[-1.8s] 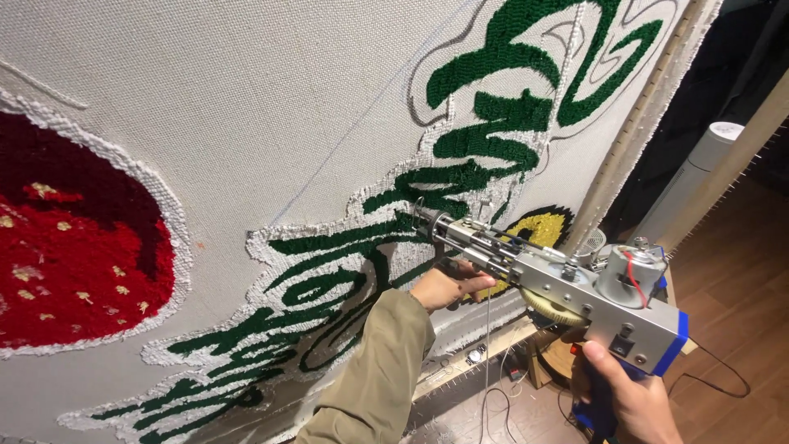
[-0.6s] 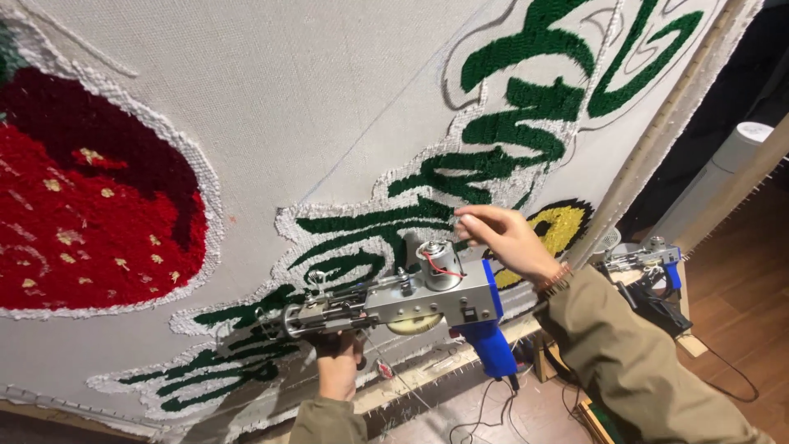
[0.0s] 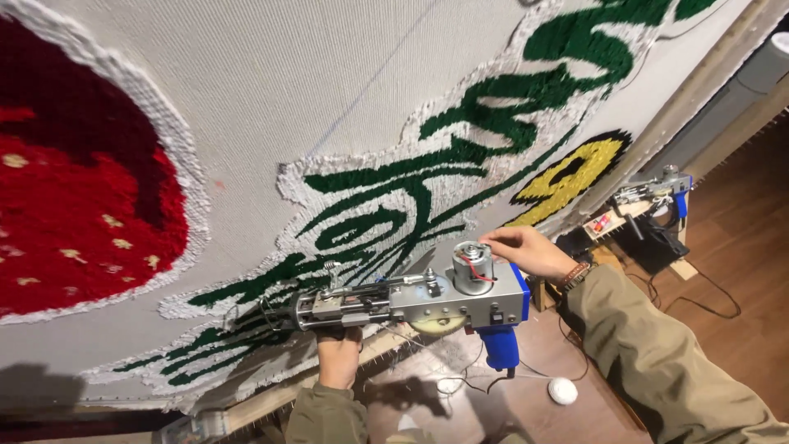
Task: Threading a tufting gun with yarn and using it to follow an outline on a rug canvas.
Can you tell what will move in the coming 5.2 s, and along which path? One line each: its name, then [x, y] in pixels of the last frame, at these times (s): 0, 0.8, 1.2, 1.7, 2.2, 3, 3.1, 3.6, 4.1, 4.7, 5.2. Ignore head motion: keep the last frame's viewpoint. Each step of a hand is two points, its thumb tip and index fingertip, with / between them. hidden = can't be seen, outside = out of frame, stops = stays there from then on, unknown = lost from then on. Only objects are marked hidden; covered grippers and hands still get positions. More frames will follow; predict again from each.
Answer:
silver and blue tufting gun: [432, 302] [487, 363] [493, 405] [472, 406] [488, 417] [491, 432] [491, 435] [489, 443] outside outside outside
white yarn strand: [450, 253] [418, 315] [452, 313] [525, 331] [525, 331] [525, 331] [525, 331] [525, 331] [525, 342] [468, 351] [463, 321]
yarn threader with red tag: [392, 314] [392, 314] [392, 314] [392, 314] [392, 314] [392, 314] [392, 314] [392, 314] [392, 314] [392, 314] [397, 337]
left hand: [406, 434]/[407, 419] [458, 425]/[450, 401] [447, 415]/[439, 389] [419, 436]/[420, 434] [446, 437]/[441, 432] outside outside outside outside [483, 423]/[483, 409] [435, 334]/[433, 330]
right hand: [484, 243]/[477, 239] [437, 333]/[426, 322] [478, 345]/[473, 349] outside/[517, 413] outside/[528, 431] outside outside outside/[528, 437] [546, 418]/[536, 409] [496, 421]/[496, 416] [485, 379]/[484, 388]

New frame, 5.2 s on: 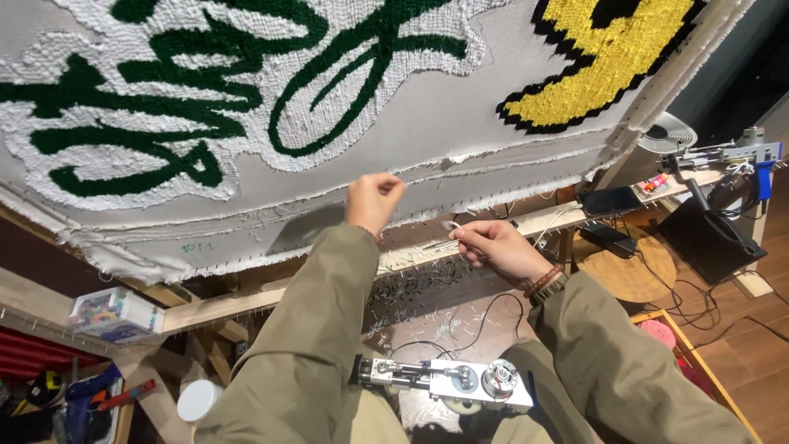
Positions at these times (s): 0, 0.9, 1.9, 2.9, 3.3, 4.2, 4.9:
white yarn strand: [454, 227] [408, 334] [403, 347] [394, 310] [363, 312] [346, 361] [357, 336]
yarn threader with red tag: [373, 246] [369, 293] [372, 336] hidden hidden [328, 363] [336, 346]
left hand: [405, 190]/[404, 186] [400, 263]/[403, 264] [378, 353]/[390, 341] [319, 351]/[336, 336] [327, 384]/[333, 370] [339, 380]/[338, 362] [350, 363]/[349, 341]
right hand: [457, 232]/[454, 245] [417, 334]/[411, 337] [417, 355]/[410, 361] [379, 300]/[372, 301] [358, 326]/[359, 313] [346, 368]/[349, 368] [357, 345]/[348, 338]

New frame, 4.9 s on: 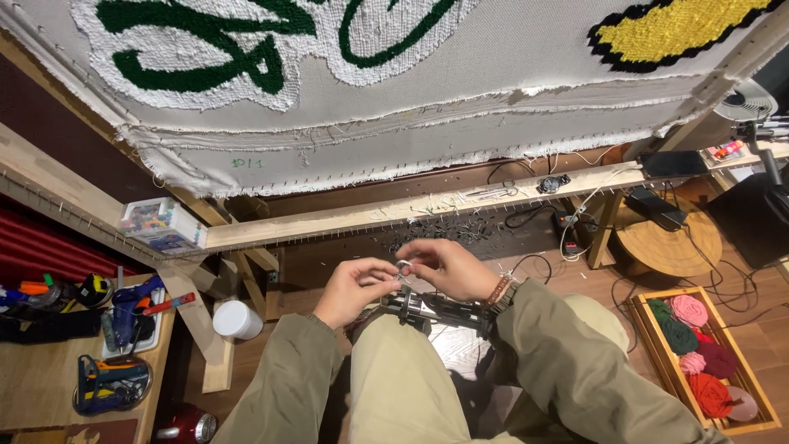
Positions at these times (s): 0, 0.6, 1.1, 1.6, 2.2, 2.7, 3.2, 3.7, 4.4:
white yarn strand: [403, 266] [407, 272] [415, 274] [403, 279] [396, 296] [382, 291] [356, 295] [379, 260] [379, 260]
yarn threader with red tag: [372, 279] [376, 276] [379, 284] hidden hidden hidden [330, 320] [402, 245] [436, 155]
left hand: [398, 289]/[398, 268] [404, 288]/[403, 261] [405, 287]/[407, 276] [385, 292]/[388, 292] [390, 313]/[388, 321] [370, 307]/[376, 300] [317, 309]/[324, 303] [339, 269]/[344, 259] [387, 230]/[383, 218]
right hand: [411, 269]/[401, 263] [412, 275]/[398, 270] [411, 271]/[407, 272] [403, 278]/[407, 285] [406, 286]/[405, 290] [398, 294]/[398, 294] [402, 291]/[403, 293] [378, 252]/[383, 245] [507, 83]/[497, 80]

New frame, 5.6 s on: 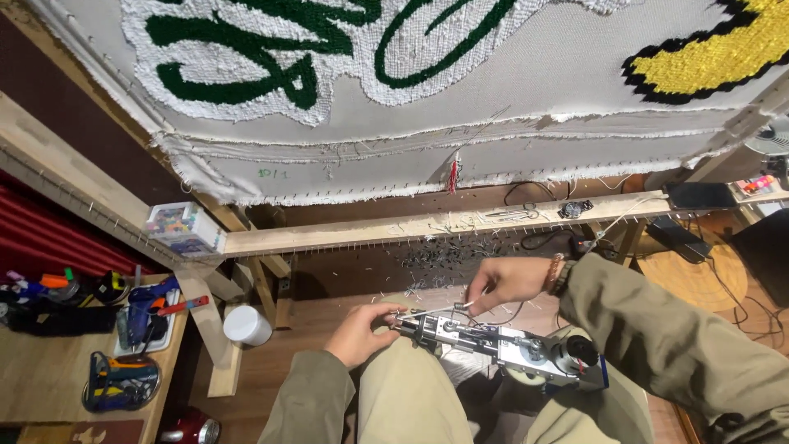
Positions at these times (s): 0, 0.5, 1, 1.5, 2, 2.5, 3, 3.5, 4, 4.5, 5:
silver and blue tufting gun: [505, 347] [514, 362] [515, 366] [510, 360] [523, 354] [575, 269] [663, 117] outside hidden hidden hidden
white yarn strand: [441, 310] [464, 318] [468, 313] outside stops
left hand: [396, 333]/[407, 312] [398, 346]/[403, 322] [404, 352]/[407, 322] [420, 363]/[413, 334] [432, 351]/[426, 308] [441, 248]/[442, 256] [487, 151]/[495, 163] outside outside outside outside
right hand: [471, 315]/[475, 319] [508, 318]/[508, 323] [521, 317]/[521, 321] [524, 322]/[509, 309] [577, 405]/[568, 351] [623, 330]/[616, 286] [653, 204]/[664, 220] outside outside outside outside

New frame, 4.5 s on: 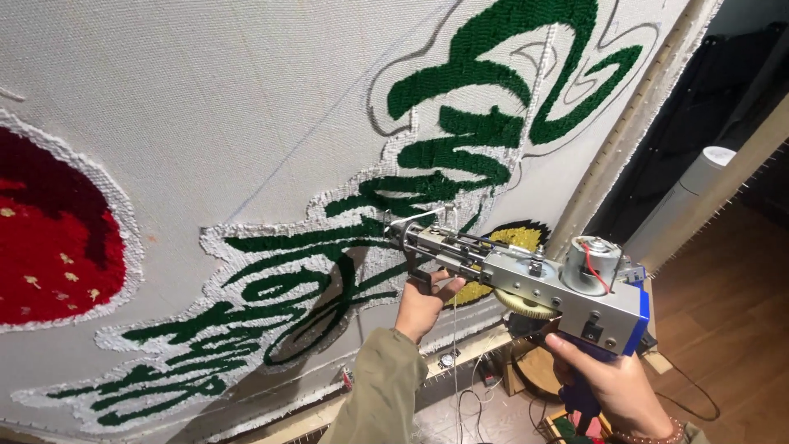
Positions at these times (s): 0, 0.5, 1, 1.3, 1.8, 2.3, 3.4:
silver and blue tufting gun: [530, 281] [497, 295] [486, 295] [495, 303] [513, 325] [484, 326] [472, 341]
white yarn strand: [422, 216] [422, 216] [422, 216] [422, 216] [443, 341] [483, 375] [702, 331]
left hand: [461, 280]/[449, 274] [437, 285]/[432, 280] [431, 284]/[429, 284] [435, 289]/[431, 287] [453, 306]/[444, 318] [422, 315]/[409, 332] [410, 327]/[404, 341]
right hand: [550, 339]/[558, 354] [506, 359]/[515, 363] [491, 360]/[498, 371] [498, 368]/[504, 378] [541, 424]/[505, 386] outside [659, 285]/[638, 268]

